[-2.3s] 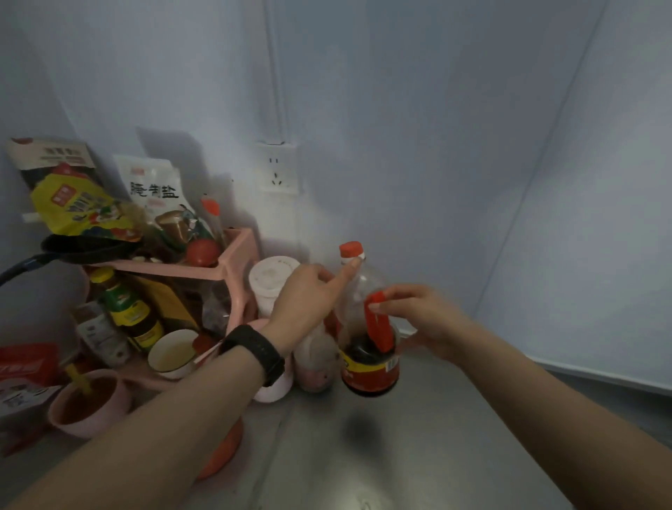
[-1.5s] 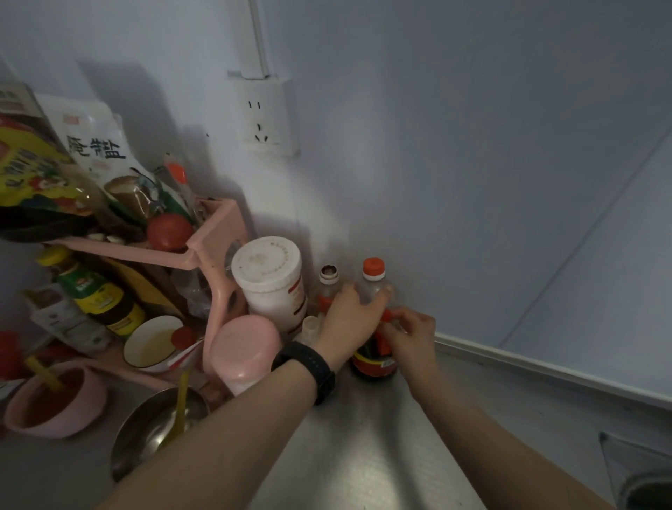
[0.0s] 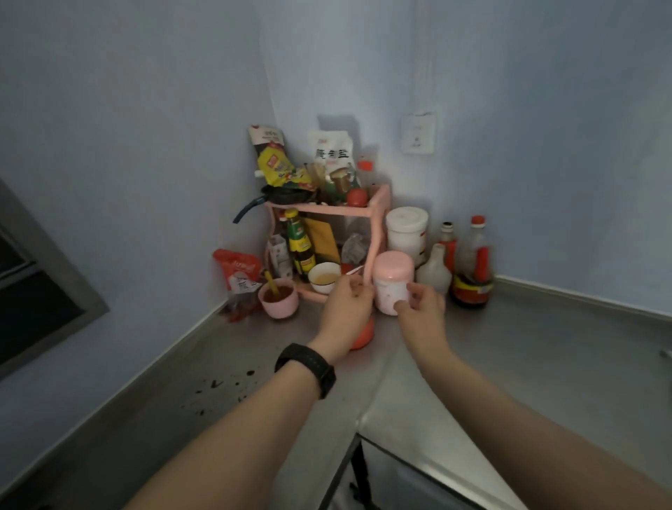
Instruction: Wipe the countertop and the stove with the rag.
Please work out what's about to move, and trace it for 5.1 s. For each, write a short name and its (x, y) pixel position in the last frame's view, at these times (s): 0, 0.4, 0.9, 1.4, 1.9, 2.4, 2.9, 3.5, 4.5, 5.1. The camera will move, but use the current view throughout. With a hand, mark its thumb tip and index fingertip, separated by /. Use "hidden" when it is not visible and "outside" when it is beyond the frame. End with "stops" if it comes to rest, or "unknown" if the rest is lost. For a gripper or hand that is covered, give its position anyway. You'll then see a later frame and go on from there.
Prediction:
yellow rag with black trim: hidden outside outside outside outside outside outside outside (608, 358) (580, 355)
left hand: (371, 282)/(373, 283) (583, 304)/(577, 295) outside outside outside outside outside outside (587, 322)/(586, 333) (550, 316)/(540, 341)
right hand: (403, 303)/(410, 288) (647, 374)/(651, 364) outside outside outside outside outside outside (644, 352)/(626, 319) (608, 289)/(593, 302)

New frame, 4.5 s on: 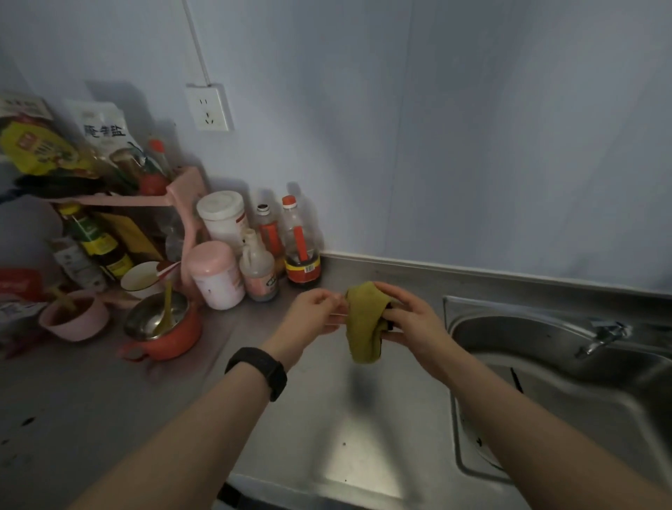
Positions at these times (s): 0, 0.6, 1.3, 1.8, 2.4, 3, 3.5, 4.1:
yellow rag with black trim: (366, 321) (343, 314) (327, 352) (315, 355) (347, 392) (298, 388) (215, 340) (173, 345)
orange handled steel bowl with yellow spoon: (164, 327) (164, 327) (164, 327) (164, 327) (164, 327) (164, 327) (164, 327) (149, 317)
left hand: (339, 293)/(345, 303) (321, 291)/(328, 314) (303, 333)/(290, 330) (283, 367)/(273, 356) (301, 388)/(295, 376) (235, 380)/(235, 369) (114, 354)/(98, 352) (93, 335)/(100, 338)
right hand: (381, 312)/(369, 284) (352, 260)/(339, 274) (367, 341)/(349, 338) (308, 378)/(296, 356) (347, 412)/(351, 389) (285, 422)/(288, 387) (209, 354)/(220, 330) (174, 361)/(176, 338)

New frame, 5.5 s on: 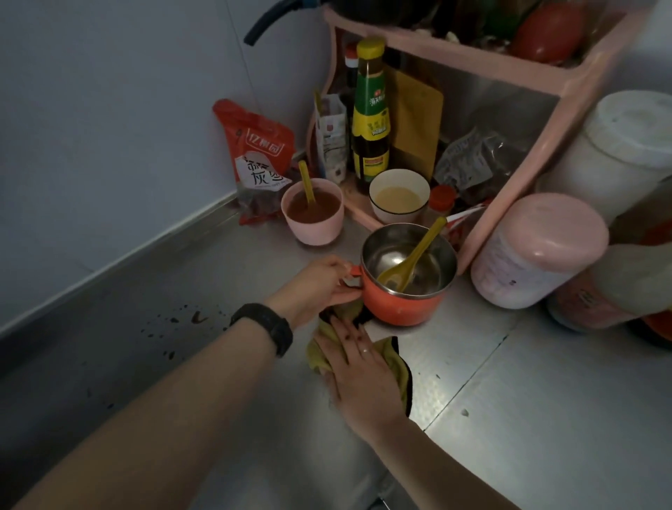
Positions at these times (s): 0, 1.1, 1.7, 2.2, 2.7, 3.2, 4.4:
yellow rag with black trim: (362, 355) (267, 301) (237, 255) (204, 279) (228, 302) (219, 408) (165, 452)
orange handled steel bowl with yellow spoon: (406, 274) (380, 260) stops
left hand: (352, 266)/(356, 269) (89, 317)/(113, 312) (24, 350)/(45, 342) (65, 348)/(87, 340) (56, 393)/(80, 381) (61, 467)/(80, 453) outside/(37, 495)
right hand: (327, 370)/(324, 331) (243, 309)/(227, 286) (207, 233)/(209, 229) (184, 289)/(169, 268) (221, 312)/(208, 296) (219, 428)/(200, 380) (159, 473)/(147, 456)

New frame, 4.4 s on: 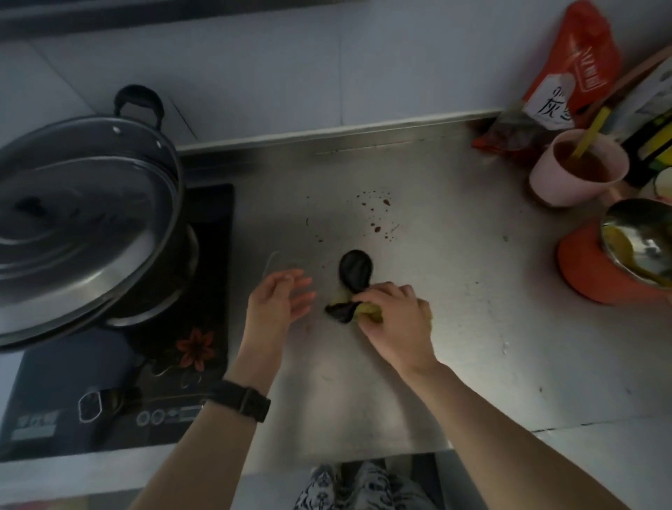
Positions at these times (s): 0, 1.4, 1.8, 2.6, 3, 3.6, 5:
yellow rag with black trim: (370, 299) (378, 179) (346, 189) (341, 267) (284, 308) (379, 327) (391, 336)
left hand: (289, 275)/(303, 272) (265, 203)/(275, 196) (270, 172)/(273, 165) (220, 319)/(230, 305) (204, 347)/(213, 333) (260, 332)/(273, 322) (225, 455)/(241, 442)
right hand: (362, 310)/(354, 293) (342, 169)/(340, 151) (311, 189)/(313, 173) (339, 266)/(332, 234) (268, 321)/(243, 306) (376, 330)/(353, 303) (385, 339)/(402, 321)

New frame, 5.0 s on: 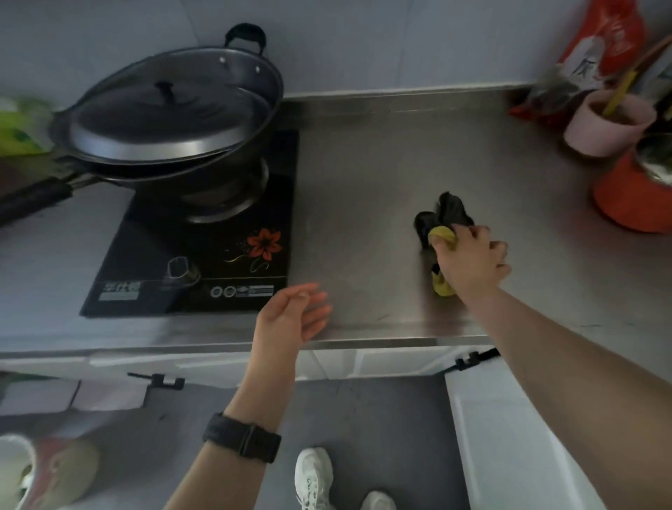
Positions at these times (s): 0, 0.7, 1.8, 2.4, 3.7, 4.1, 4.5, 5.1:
yellow rag with black trim: (443, 240) (353, 238) (288, 265) (273, 233) (179, 334) (145, 319) (72, 304) (101, 270)
left hand: (304, 294)/(318, 285) (229, 287)/(244, 276) (195, 260)/(211, 250) (163, 309)/(181, 298) (15, 370)/(41, 356) outside outside outside
right hand: (440, 237)/(453, 230) (346, 210)/(350, 214) (286, 271)/(279, 252) (263, 222)/(259, 203) (167, 348)/(181, 320) (134, 308)/(155, 282) (67, 275)/(93, 257) (86, 237)/(132, 246)

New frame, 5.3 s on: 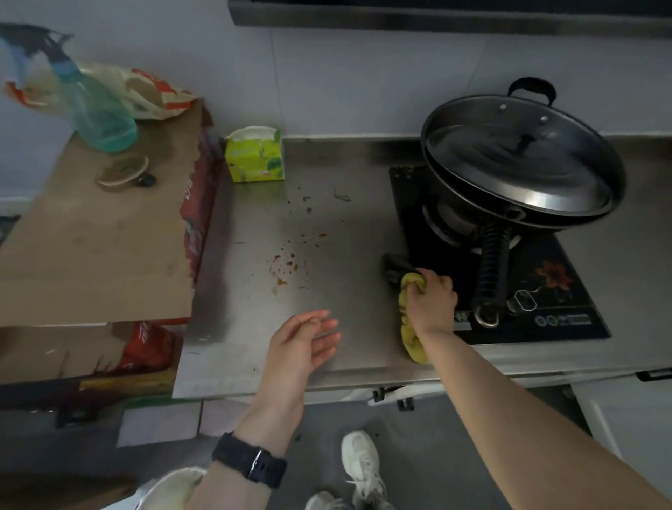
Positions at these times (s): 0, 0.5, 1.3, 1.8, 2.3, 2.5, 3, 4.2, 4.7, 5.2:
yellow rag with black trim: (411, 305) (393, 281) (399, 173) (360, 173) (349, 169) (345, 168) (302, 205) (306, 227) (324, 260) (313, 269)
left hand: (316, 322)/(330, 313) (314, 276)/(328, 267) (299, 212)/(309, 205) (293, 206)/(303, 200) (277, 202)/(286, 195) (264, 209)/(272, 201) (243, 230)/(251, 223) (244, 247)/(254, 240) (266, 316)/(287, 314) (265, 331)/(285, 331)
right hand: (417, 281)/(422, 267) (401, 269)/(415, 255) (394, 176)/(416, 167) (362, 176)/(368, 159) (349, 169)/(352, 154) (345, 168)/(350, 157) (304, 205)/(287, 192) (300, 224)/(284, 221) (319, 249)/(303, 234) (309, 252)/(304, 233)

